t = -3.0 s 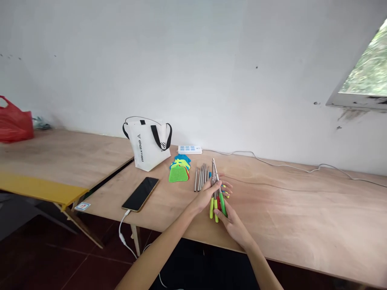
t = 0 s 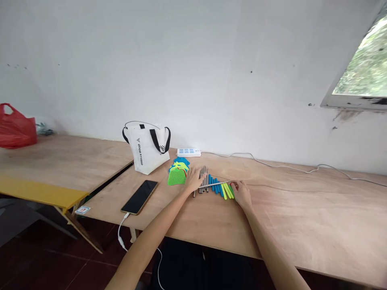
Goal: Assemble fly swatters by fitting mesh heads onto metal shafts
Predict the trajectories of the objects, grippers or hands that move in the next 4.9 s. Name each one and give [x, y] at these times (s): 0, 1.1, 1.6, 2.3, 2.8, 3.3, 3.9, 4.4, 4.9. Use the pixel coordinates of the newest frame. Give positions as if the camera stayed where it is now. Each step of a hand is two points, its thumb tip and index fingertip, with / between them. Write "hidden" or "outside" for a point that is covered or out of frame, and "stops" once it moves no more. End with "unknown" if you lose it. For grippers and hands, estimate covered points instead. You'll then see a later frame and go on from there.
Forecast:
bunch of metal shafts: [198, 184] [196, 176] [196, 176] [198, 173] [197, 172] [198, 172] [197, 171] [197, 173] [199, 175]
red handle: [236, 186] [232, 183] hidden hidden [236, 192] [234, 194] hidden hidden [233, 185]
left hand: [207, 172]/[203, 168] [203, 174]/[204, 180] [207, 196]/[207, 182] [213, 192]/[212, 183] [211, 190]/[212, 181] [212, 191]/[212, 182] [214, 192]/[214, 179] [212, 189]/[213, 182] [205, 193]/[205, 181]
right hand: [233, 183]/[230, 182] [234, 184]/[230, 181] [233, 185]/[231, 185] [230, 185]/[230, 185] [229, 190]/[228, 186] [224, 197]/[222, 182] [216, 193]/[213, 180] [218, 190]/[217, 177] [229, 192]/[230, 177]

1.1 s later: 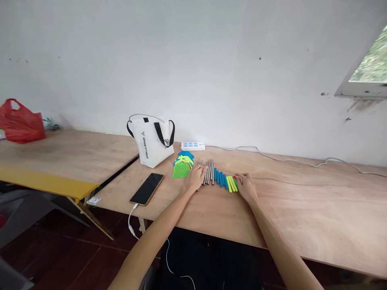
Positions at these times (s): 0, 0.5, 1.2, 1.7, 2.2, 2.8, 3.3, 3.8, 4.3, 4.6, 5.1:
red handle: [236, 177] hidden hidden [240, 186] [238, 188] hidden hidden [237, 179] stops
left hand: [207, 169]/[208, 174] [211, 190]/[211, 176] [217, 186]/[216, 177] [215, 184]/[216, 175] [215, 185]/[216, 176] [218, 186]/[218, 173] [216, 183]/[217, 177] [209, 187]/[209, 175] [209, 179]/[207, 173] [208, 182]/[206, 175] [208, 179]/[207, 173]
right hand: [238, 178]/[234, 176] [237, 179]/[235, 179] [234, 179]/[234, 179] [232, 184]/[232, 180] [228, 191]/[225, 176] [220, 187]/[217, 174] [222, 184]/[220, 171] [232, 186]/[234, 172] [227, 183]/[226, 175] [213, 188]/[213, 190] [211, 186]/[208, 185]

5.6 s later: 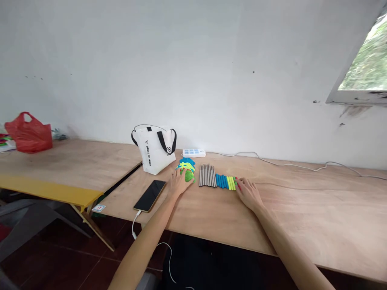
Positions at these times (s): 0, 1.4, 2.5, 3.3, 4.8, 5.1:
green handle: [235, 184] [244, 187] [253, 199] [252, 199] [249, 201] [249, 201]
red handle: [238, 184] [248, 188] [256, 199] [256, 198] [253, 200] [253, 201]
green mesh swatter head: [184, 176] [179, 185] [180, 194] [172, 195] stops
red mesh swatter head: hidden [180, 179] [189, 192] [172, 187] stops
metal shaft: hidden hidden hidden hidden [200, 207] [214, 212]
metal shaft: hidden hidden hidden hidden [210, 210] [223, 212]
left hand: [192, 179]/[187, 171] [192, 187]/[184, 178] [192, 198]/[194, 190] [177, 202]/[187, 191] [211, 217]/[217, 217] [232, 223]/[230, 215]
right hand: [237, 186]/[233, 181] [249, 191]/[244, 184] [261, 205]/[252, 196] [259, 203]/[255, 198] [254, 206]/[248, 197] [255, 205]/[247, 197]

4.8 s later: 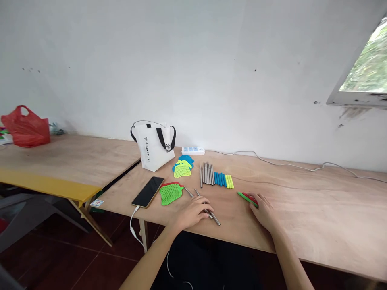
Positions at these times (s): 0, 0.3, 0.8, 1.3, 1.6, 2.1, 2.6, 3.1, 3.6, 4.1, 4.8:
green handle: [246, 199] [246, 199] [246, 198] [248, 199] [247, 199] [248, 200] [244, 201] [242, 200] [243, 200] [242, 201] [238, 203]
red handle: [250, 198] [251, 198] [250, 197] [251, 198] [251, 198] [251, 199] [248, 198] [246, 197] [243, 196] [239, 196] hidden
metal shaft: [198, 204] [212, 209] [214, 208] [215, 198] [214, 195] [215, 200] [216, 201] [214, 201] stops
metal shaft: [207, 207] [220, 209] [211, 205] [211, 194] [210, 192] [210, 197] stops
left hand: [208, 214]/[215, 214] [229, 219]/[228, 212] [207, 203]/[211, 203] [206, 197]/[207, 192] [207, 194]/[207, 191] [204, 198]/[207, 197] [205, 198]/[211, 200] [205, 202]/[209, 200] [205, 202]/[206, 203] [208, 203]/[207, 203] [209, 202]/[206, 202]
right hand: [252, 203]/[245, 195] [252, 203]/[245, 195] [251, 203]/[244, 195] [251, 203]/[244, 195] [252, 203]/[245, 195] [255, 205]/[245, 197] [246, 203]/[237, 196] [243, 203]/[237, 198] [241, 201]/[238, 198] [239, 200]/[236, 200] [235, 204]/[231, 204]

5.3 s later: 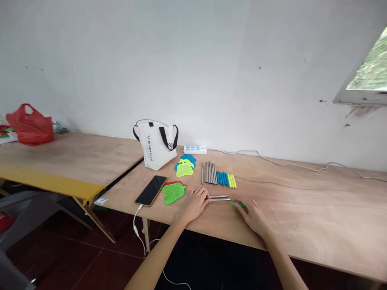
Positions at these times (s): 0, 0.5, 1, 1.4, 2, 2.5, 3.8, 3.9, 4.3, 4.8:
green handle: [240, 205] [240, 202] [239, 204] [227, 205] [232, 206] [229, 202] stops
red handle: hidden [250, 202] [246, 198] [246, 198] [245, 197] [236, 199] [230, 197] [230, 195] stops
right hand: [235, 204]/[231, 203] [236, 202]/[232, 200] [234, 204]/[229, 203] [230, 204]/[224, 204] [248, 200]/[246, 199] [243, 200]/[239, 201] [238, 203]/[232, 196] [239, 203]/[233, 193] [235, 203]/[232, 203] [236, 203]/[234, 204]

